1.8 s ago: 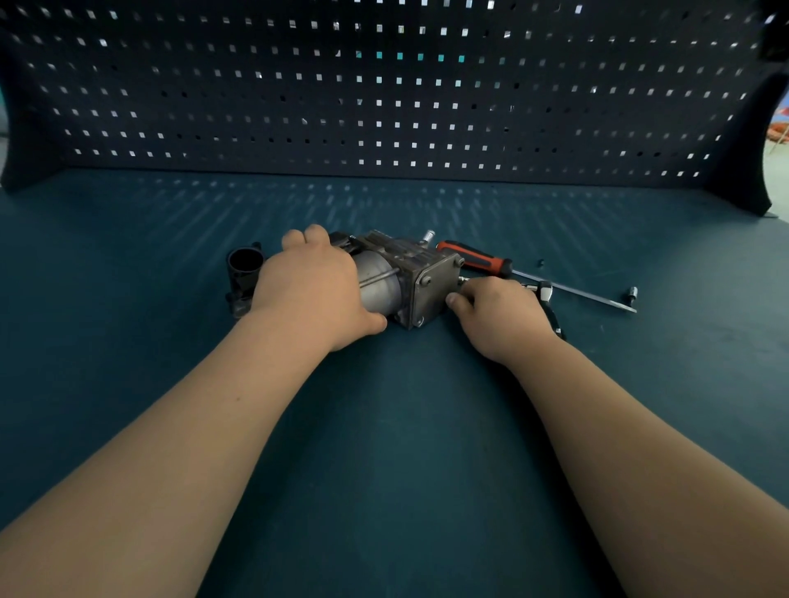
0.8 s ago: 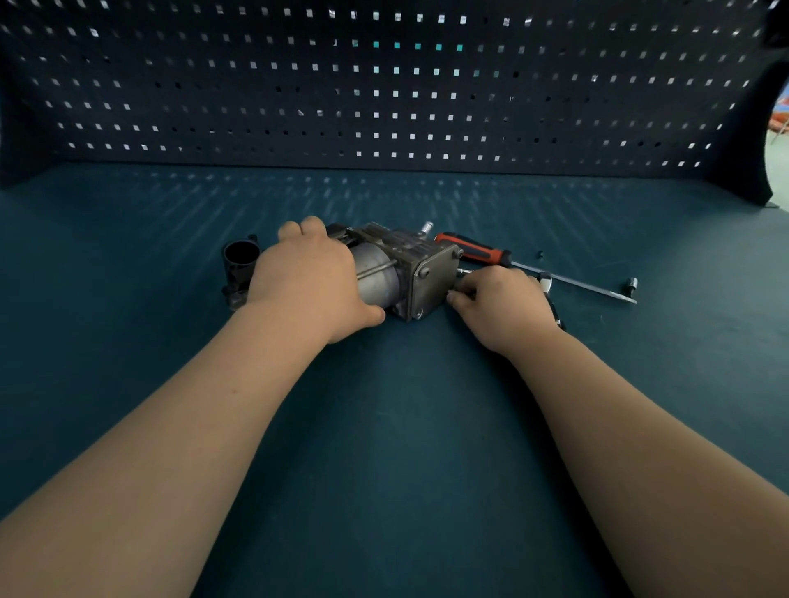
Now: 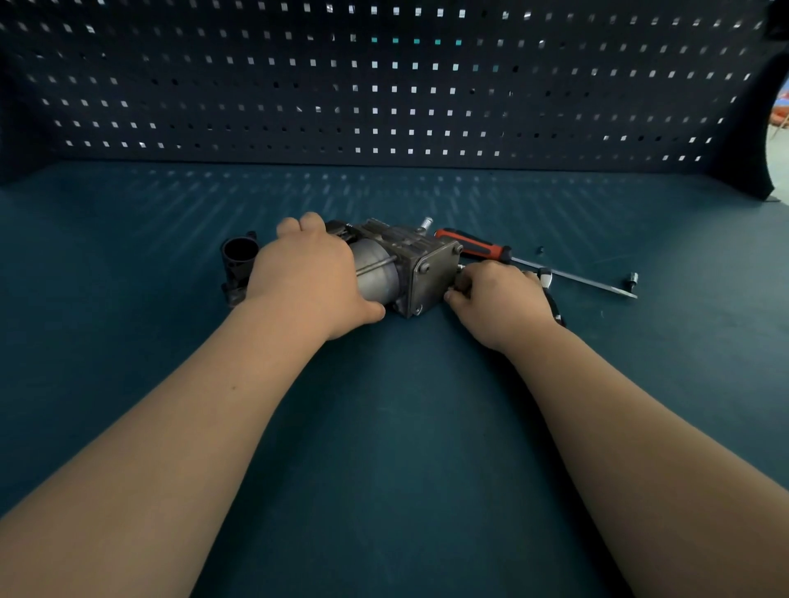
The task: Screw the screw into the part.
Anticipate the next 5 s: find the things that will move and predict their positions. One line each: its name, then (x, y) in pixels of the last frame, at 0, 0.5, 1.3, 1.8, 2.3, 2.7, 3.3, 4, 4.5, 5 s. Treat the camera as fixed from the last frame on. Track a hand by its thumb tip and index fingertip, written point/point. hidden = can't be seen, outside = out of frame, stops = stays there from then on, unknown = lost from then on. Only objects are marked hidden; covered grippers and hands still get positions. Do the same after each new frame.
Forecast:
left hand: (389, 302)/(331, 251) (404, 205)/(406, 190) (407, 292)/(432, 296) (423, 288)/(445, 270) (385, 289)/(389, 219) (392, 293)/(389, 222) (396, 295)/(389, 222) (396, 290)/(389, 221) (381, 284)/(388, 221) (383, 290)/(387, 225)
right hand: (449, 281)/(459, 293) (457, 273)/(461, 280) (433, 336)/(435, 331) (443, 310)/(439, 304) (420, 312)/(424, 309) (420, 305)/(424, 308) (424, 306)/(429, 313) (416, 307)/(431, 306) (416, 299)/(427, 308) (410, 305)/(431, 298)

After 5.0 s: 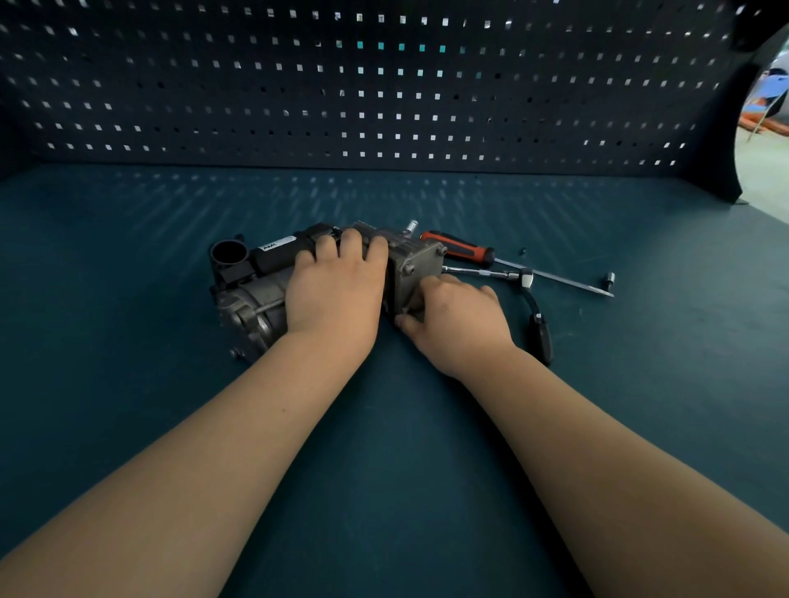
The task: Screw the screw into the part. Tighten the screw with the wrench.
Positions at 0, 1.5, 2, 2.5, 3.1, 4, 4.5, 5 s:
black-handled ratchet wrench with extension: (526, 281) (526, 281) (442, 267) (497, 295) (481, 300) (457, 315) (476, 310) (459, 349)
small silver screw: (404, 309) (404, 310) (394, 286) (394, 286) (394, 286) (380, 291) hidden hidden
left hand: (370, 291)/(373, 228) (367, 286)/(372, 228) (354, 285)/(351, 225) (324, 280)/(313, 219) (348, 294)/(314, 218) (346, 293)/(321, 218) (417, 330)/(405, 321) (431, 316)/(421, 303)
right hand: (397, 305)/(417, 299) (401, 298)/(415, 299) (458, 267)/(450, 269) (488, 312)/(503, 297) (445, 318)/(438, 302) (444, 319)/(433, 318) (453, 291)/(460, 308) (456, 357)/(442, 323)

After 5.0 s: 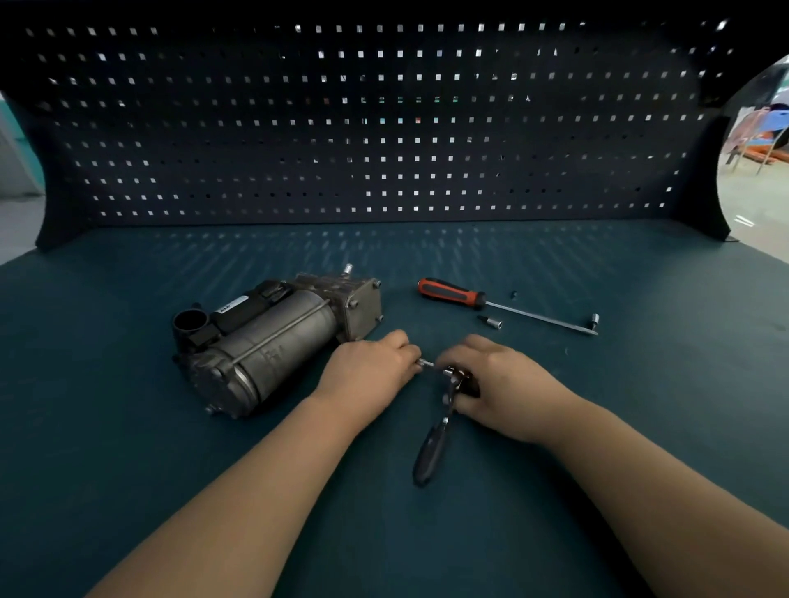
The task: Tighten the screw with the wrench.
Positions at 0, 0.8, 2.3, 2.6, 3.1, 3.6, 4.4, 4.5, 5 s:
black-handled ratchet wrench with extension: (450, 388) (452, 374) (441, 387) (463, 365) (448, 366) (432, 399) (440, 371) (453, 365) (439, 377)
small silver screw: hidden (350, 333) (377, 362) (369, 353) (372, 362) (372, 362) (364, 362) (364, 360) (369, 358)
left hand: (423, 357)/(416, 346) (416, 366)/(429, 367) (415, 355)/(424, 358) (410, 352)/(424, 359) (408, 358)/(423, 361) stops
right hand: (445, 395)/(432, 364) (449, 385)/(447, 376) (447, 386)/(446, 379) (456, 342)/(463, 363) (440, 373)/(446, 374) (438, 391)/(442, 388) (428, 383)/(443, 372) (440, 348)/(456, 370) (430, 386)/(443, 375)

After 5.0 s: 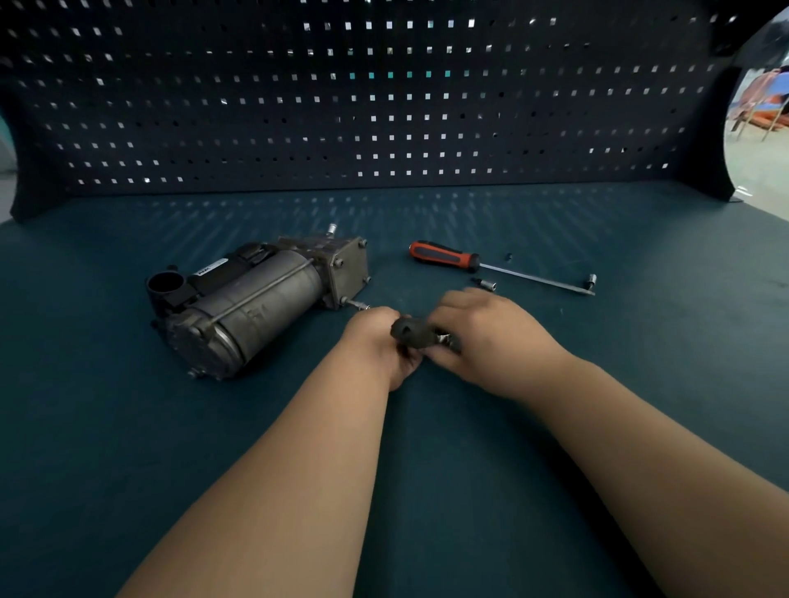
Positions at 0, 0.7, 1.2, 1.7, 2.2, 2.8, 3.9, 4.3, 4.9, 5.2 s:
black-handled ratchet wrench with extension: (430, 337) (433, 342) (449, 312) (451, 321) (437, 341) (434, 333) (450, 318) (434, 338) (449, 325) (432, 351)
left hand: (396, 321)/(409, 318) (387, 318)/(392, 312) (397, 324)/(412, 320) (397, 319)/(416, 322) (400, 323)/(412, 323) (397, 318)/(405, 312) (402, 319)/(414, 319) (389, 314)/(396, 306) (396, 319)/(417, 321) (396, 322)/(411, 319)
right hand: (421, 345)/(434, 336) (431, 348)/(433, 337) (437, 320)/(448, 314) (446, 298)/(454, 314) (431, 350)/(434, 340) (435, 342)/(435, 329) (453, 283)/(461, 309) (432, 341)/(435, 329) (450, 295)/(461, 319) (431, 359)/(428, 345)

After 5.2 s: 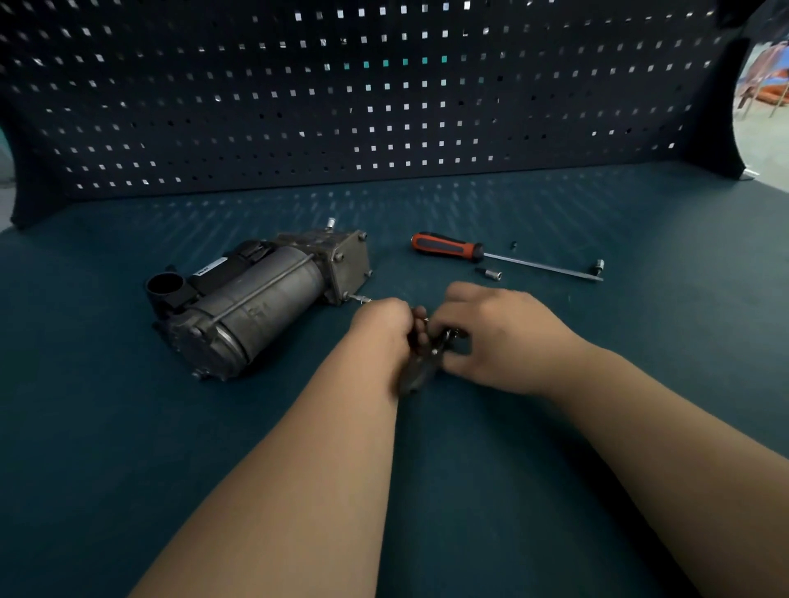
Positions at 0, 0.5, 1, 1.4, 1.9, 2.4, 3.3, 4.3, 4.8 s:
black-handled ratchet wrench with extension: (438, 344) (456, 315) (456, 308) (447, 318) (454, 305) (457, 291) (427, 340) (429, 352) (429, 332)
left hand: (401, 316)/(415, 312) (399, 311)/(418, 310) (401, 305)/(412, 302) (399, 317)/(417, 309) (406, 305)/(420, 306) (322, 255)/(279, 210) (305, 299)/(281, 231) (314, 327)/(276, 239) (304, 321)/(274, 242)
right hand: (437, 352)/(434, 338) (453, 287)/(462, 306) (453, 279)/(465, 299) (439, 328)/(442, 322) (447, 275)/(457, 300) (435, 285)/(443, 283) (414, 332)/(400, 311) (386, 345)/(402, 325) (420, 325)/(440, 338)

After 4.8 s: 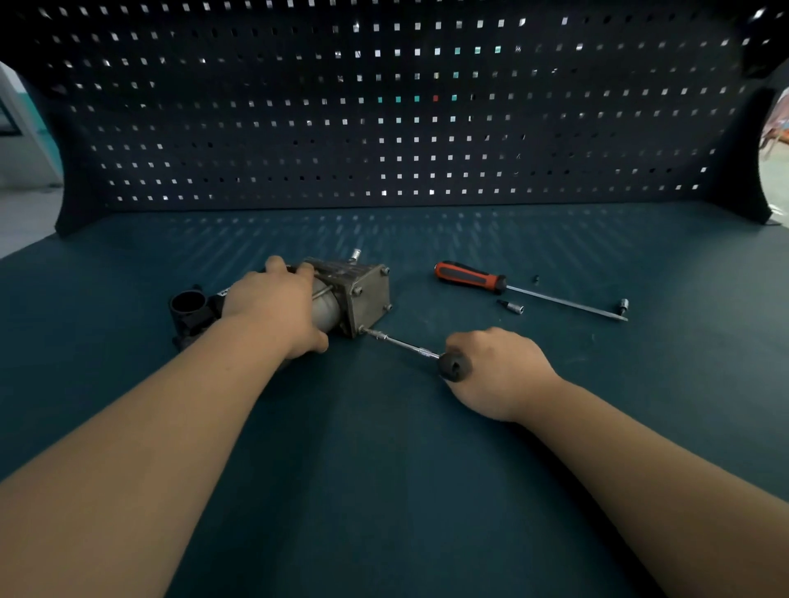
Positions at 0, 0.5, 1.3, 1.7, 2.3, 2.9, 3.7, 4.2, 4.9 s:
gray metal air compressor: (277, 317) (258, 312) (257, 320) stops
black-handled ratchet wrench with extension: (451, 363) (455, 339) (458, 346) (456, 346) (447, 374) (469, 347) (472, 349) (461, 347) (457, 340)
small silver screw: (388, 306) (388, 306) (367, 314) (367, 314) (369, 314) stops
small silver screw: (362, 328) (336, 334) stops
left hand: (327, 344)/(304, 264) (346, 325)/(303, 246) (363, 309)/(350, 257) (363, 308)/(350, 257) (365, 311)/(351, 260) (441, 348)/(435, 336) (435, 362)/(445, 346) (432, 360)/(443, 342) (429, 366)/(446, 333)
right hand: (442, 355)/(462, 369) (451, 336)/(470, 354) (451, 341)/(472, 355) (453, 342)/(473, 355) (424, 348)/(454, 342) (446, 312)/(469, 347) (475, 313)/(483, 333) (442, 358)/(460, 349) (443, 355)/(458, 348)

